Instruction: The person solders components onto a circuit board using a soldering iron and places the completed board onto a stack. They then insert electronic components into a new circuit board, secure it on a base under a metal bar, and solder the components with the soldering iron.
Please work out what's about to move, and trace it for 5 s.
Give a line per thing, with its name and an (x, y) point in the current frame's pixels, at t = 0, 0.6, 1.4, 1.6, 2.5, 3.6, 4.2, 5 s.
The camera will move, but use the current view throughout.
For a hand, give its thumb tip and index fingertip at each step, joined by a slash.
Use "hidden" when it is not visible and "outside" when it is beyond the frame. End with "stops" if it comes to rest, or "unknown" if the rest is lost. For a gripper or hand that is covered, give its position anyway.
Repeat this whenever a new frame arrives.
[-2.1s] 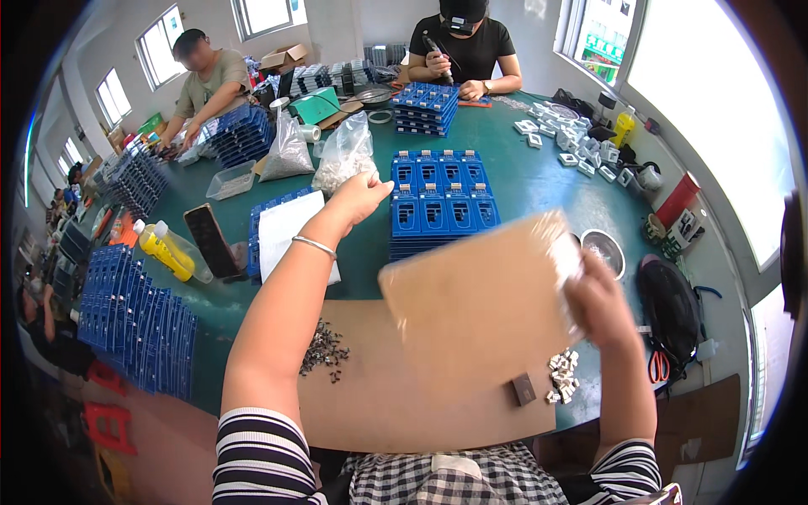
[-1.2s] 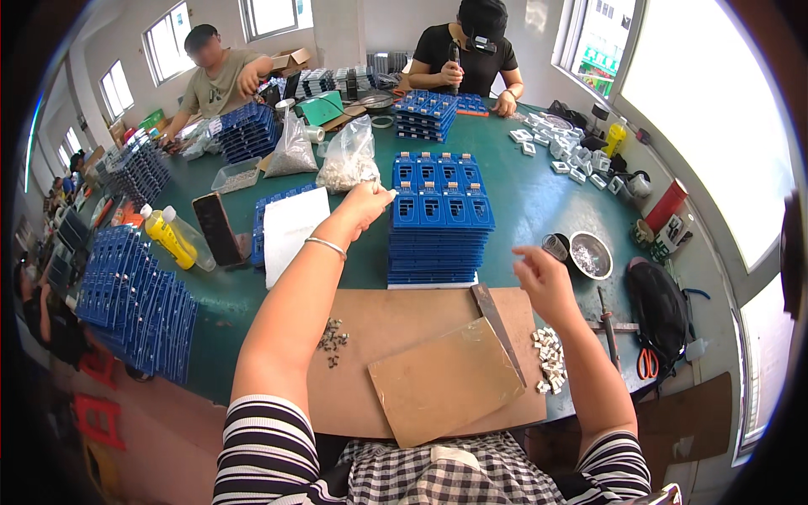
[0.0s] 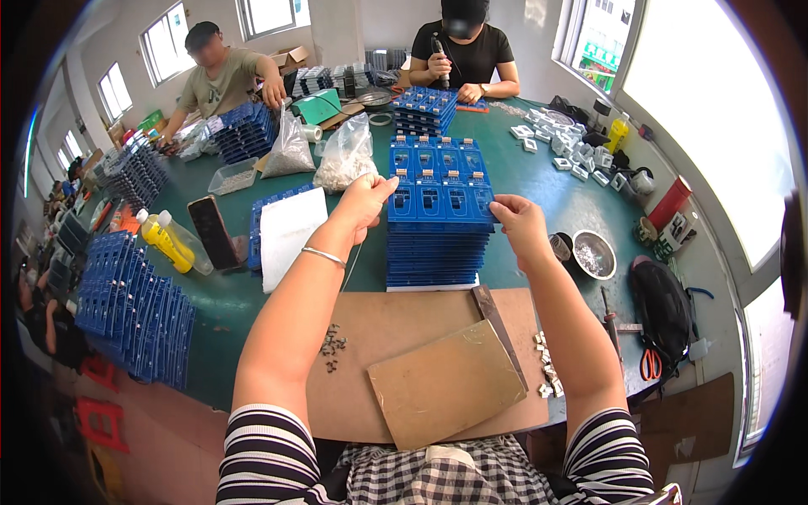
blue circuit board panel: (439, 181) (385, 296) (368, 394) (372, 395) (259, 347) (301, 384) (350, 387) (366, 392)
solder wire: (351, 266) hidden hidden hidden (206, 377) hidden hidden hidden
left hand: (396, 179)/(390, 189) (349, 317)/(358, 288) (375, 425)/(374, 397) (379, 425)/(379, 399) (233, 369)/(236, 347) (297, 416)/(302, 384) (354, 416)/(357, 386) (373, 414)/(371, 386)
right hand: (489, 203)/(485, 202) (472, 303)/(462, 292) (397, 406)/(381, 395) (388, 403)/(379, 397) (406, 332)/(402, 325) (376, 325)/(369, 315) (357, 373)/(353, 369) (351, 401)/(348, 397)

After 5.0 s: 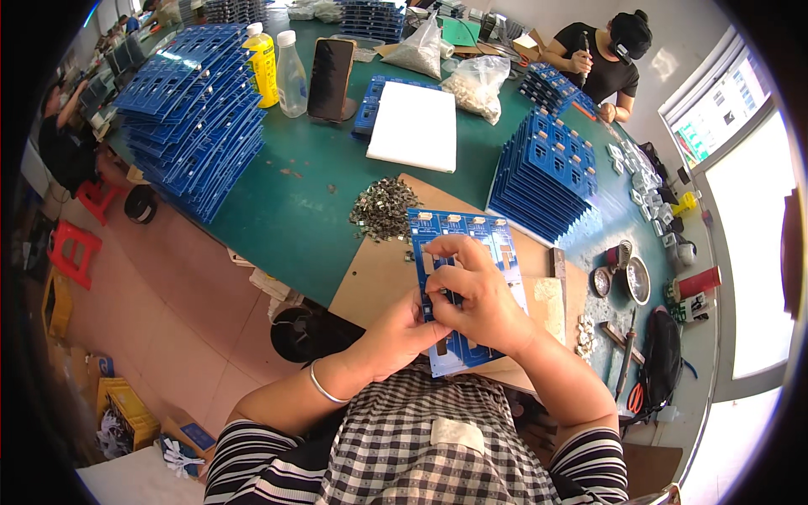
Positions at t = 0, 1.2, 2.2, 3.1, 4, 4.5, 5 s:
cardboard-backed white foam pad: (540, 316) (540, 316) (540, 316) (485, 341) (447, 255) (457, 266) (463, 286)
blue circuit board panel: (467, 290) (478, 292) (474, 291) (357, 257) (443, 319) (443, 327) (445, 357)
left hand: (454, 318)/(459, 290) (463, 321)/(466, 292) (457, 321)/(462, 287) (298, 286)/(313, 248) (408, 319)/(422, 285) (400, 321)/(420, 287) (400, 345)/(422, 311)
right hand: (434, 297)/(436, 291) (448, 299)/(440, 291) (498, 300)/(495, 280) (508, 389)/(508, 368) (505, 304)/(501, 287) (490, 334)/(495, 299) (528, 310)/(530, 270)

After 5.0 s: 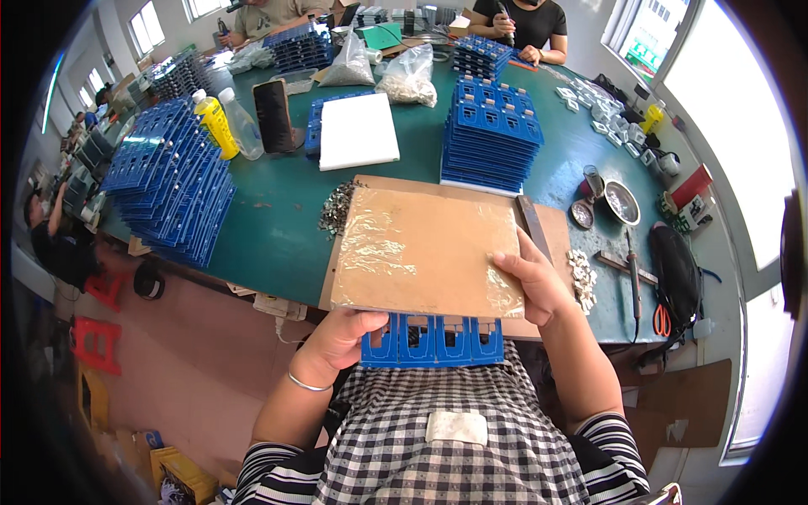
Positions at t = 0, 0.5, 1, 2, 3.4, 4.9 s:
cardboard-backed white foam pad: (428, 252) (443, 250) (435, 255) (407, 247) (418, 260) (478, 277)
blue circuit board panel: (432, 323) (437, 323) (438, 327) (417, 326) (408, 335) (458, 286)
left hand: (382, 319)/(400, 287) (395, 318)/(417, 274) (352, 252)/(403, 263) (376, 249)/(410, 230) (409, 259)/(441, 240) (494, 302)/(513, 283)
right hand: (495, 255)/(494, 222) (510, 260)/(504, 229) (508, 260)/(502, 227) (484, 249)/(477, 219) (411, 271)/(396, 240) (494, 343)/(482, 335)

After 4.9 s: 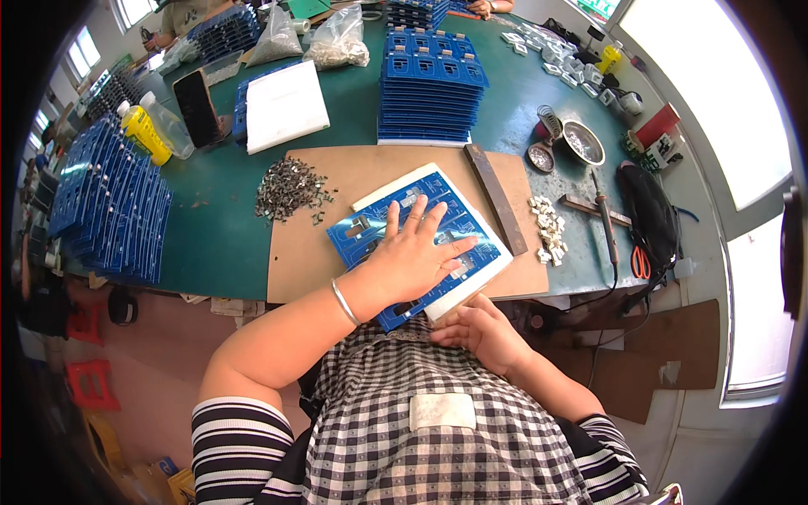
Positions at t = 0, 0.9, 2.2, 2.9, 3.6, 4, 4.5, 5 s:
flat metal bar: (496, 198) (496, 198) (492, 199) (441, 222) stops
soldering iron: (605, 220) (605, 220) (605, 220) (605, 220) (593, 233) (462, 264) (539, 253) (524, 322)
left hand: (455, 264)/(472, 240) (448, 274)/(469, 248) (427, 266)/(439, 248) (409, 267)/(425, 245) (402, 291)/(400, 276) (446, 329)/(441, 318) (395, 314)/(395, 306) (396, 318)/(402, 312)
right hand: (461, 309)/(447, 301) (476, 266)/(430, 200) (492, 227)/(489, 190) (544, 207)/(532, 193) (610, 274)/(608, 265) (454, 355)/(471, 330) (549, 319)/(563, 287) (538, 343)/(549, 321)

